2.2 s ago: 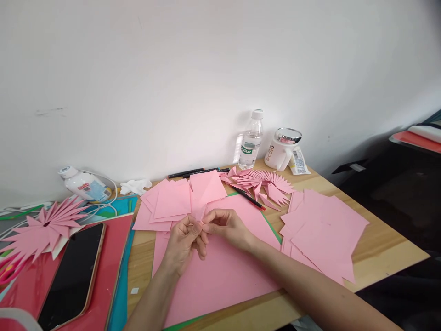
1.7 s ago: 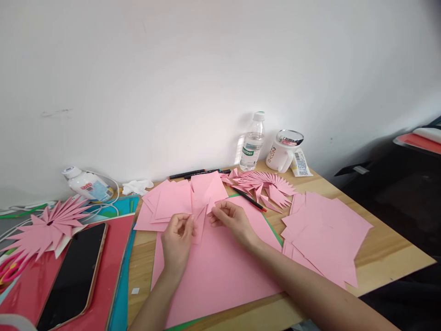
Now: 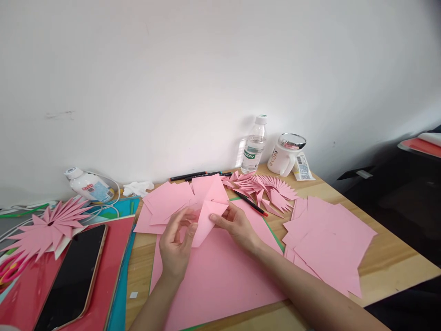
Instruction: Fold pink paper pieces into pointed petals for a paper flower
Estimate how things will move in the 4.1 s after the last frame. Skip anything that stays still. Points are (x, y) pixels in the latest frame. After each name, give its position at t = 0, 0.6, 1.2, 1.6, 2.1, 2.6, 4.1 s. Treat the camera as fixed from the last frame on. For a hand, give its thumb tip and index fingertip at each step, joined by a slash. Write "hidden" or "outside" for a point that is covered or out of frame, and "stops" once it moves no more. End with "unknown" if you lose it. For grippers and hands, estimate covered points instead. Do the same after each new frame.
pink paper square: (209, 215) (203, 214) (199, 218) (201, 219) (200, 222) stops
left hand: (194, 223)/(189, 207) (205, 224)/(193, 208) (202, 223)/(190, 209) (199, 222)/(191, 211) (197, 222)/(195, 218) (197, 221)/(195, 218) (194, 219)/(195, 218)
right hand: (213, 215)/(211, 206) (215, 214)/(220, 199) (214, 214)/(216, 218) (216, 212)/(221, 205) (212, 216)/(218, 222) stops

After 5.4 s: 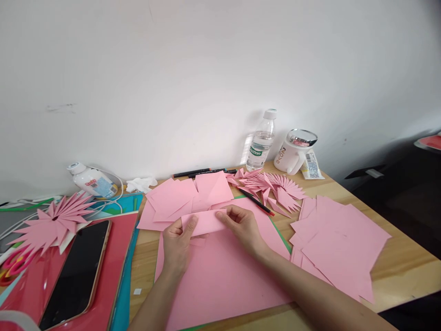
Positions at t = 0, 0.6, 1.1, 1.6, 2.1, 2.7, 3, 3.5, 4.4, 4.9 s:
pink paper square: (204, 222) (208, 226) (223, 239) (230, 254) (236, 255) (236, 259) stops
left hand: (199, 217)/(200, 217) (201, 220)/(202, 225) (215, 235)/(215, 243) (216, 249)/(224, 254) (225, 256)/(228, 271) (238, 259)/(233, 264) (241, 261)/(233, 262) (239, 260)/(233, 260) (219, 276)/(215, 274) (213, 283)/(216, 274)
right hand: (218, 212)/(225, 223) (220, 215)/(232, 223) (237, 227)/(242, 231) (244, 241)/(241, 241) (245, 243)/(240, 244) (245, 263)/(246, 267) (247, 260)/(251, 274) (260, 264)/(254, 269) (256, 257)/(255, 262) (264, 266)/(263, 269)

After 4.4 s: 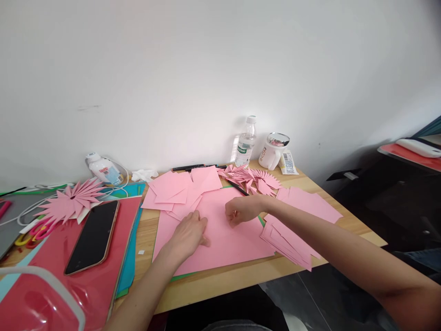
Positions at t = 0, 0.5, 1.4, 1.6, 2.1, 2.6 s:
pink paper square: (217, 227) (218, 228) (219, 223) (227, 224) (217, 203) (206, 198)
left hand: (206, 241)/(203, 238) (201, 243)/(203, 237) (206, 230)/(208, 232) (207, 209)/(212, 218) (218, 207)/(212, 188) (205, 195)/(208, 199)
right hand: (234, 226)/(234, 231) (240, 234)/(241, 237) (229, 216)/(230, 221) (216, 211)/(216, 207) (215, 194)/(220, 179) (213, 191)/(216, 201)

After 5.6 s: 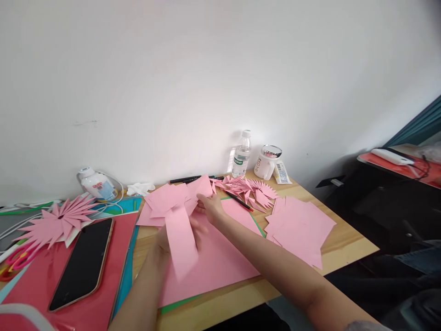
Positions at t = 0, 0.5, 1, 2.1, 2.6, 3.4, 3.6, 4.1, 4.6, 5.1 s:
pink paper square: hidden (201, 273) (198, 238) (188, 205) (189, 206) (194, 206) (197, 209) (193, 209) stops
black-handled scissors: hidden hidden hidden (234, 190) (219, 184) (230, 198) (227, 201) (225, 201) (218, 216) (219, 213)
small stack of pink paper sheets: (200, 189) (193, 188) (187, 193) (186, 188) stops
right hand: (197, 194)/(200, 192) (194, 190)/(195, 189) (191, 210)/(191, 213) (233, 190)/(233, 177) (229, 188)/(221, 179) (216, 203)/(219, 197) (215, 208)/(218, 199) (215, 207)/(214, 200) (208, 222)/(212, 217) (209, 220)/(211, 216)

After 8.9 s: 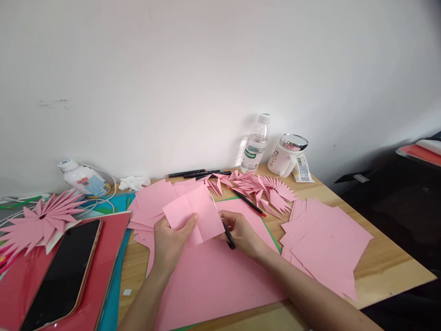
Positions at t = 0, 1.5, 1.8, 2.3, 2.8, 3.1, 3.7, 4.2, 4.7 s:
pink paper square: (194, 216) (199, 220) (200, 221) (199, 220) (196, 218) (199, 220) (194, 215) (192, 214) (202, 218)
black-handled scissors: (225, 229) (227, 226) (227, 223) (227, 224) (227, 223) (228, 223) (230, 213) (226, 216) (238, 218)
left hand: (197, 215)/(192, 215) (200, 218)/(196, 215) (202, 219)/(197, 216) (201, 218)/(196, 216) (198, 216)/(193, 212) (203, 218)/(197, 213) (195, 211)/(192, 207) (194, 210)/(193, 209) (204, 217)/(202, 219)
right hand: (213, 238)/(218, 230) (217, 236)/(220, 228) (218, 235)/(222, 229) (222, 235)/(224, 229) (221, 236)/(220, 228) (219, 234)/(221, 228) (224, 220)/(222, 212) (238, 219)/(220, 209) (234, 199)/(227, 203)

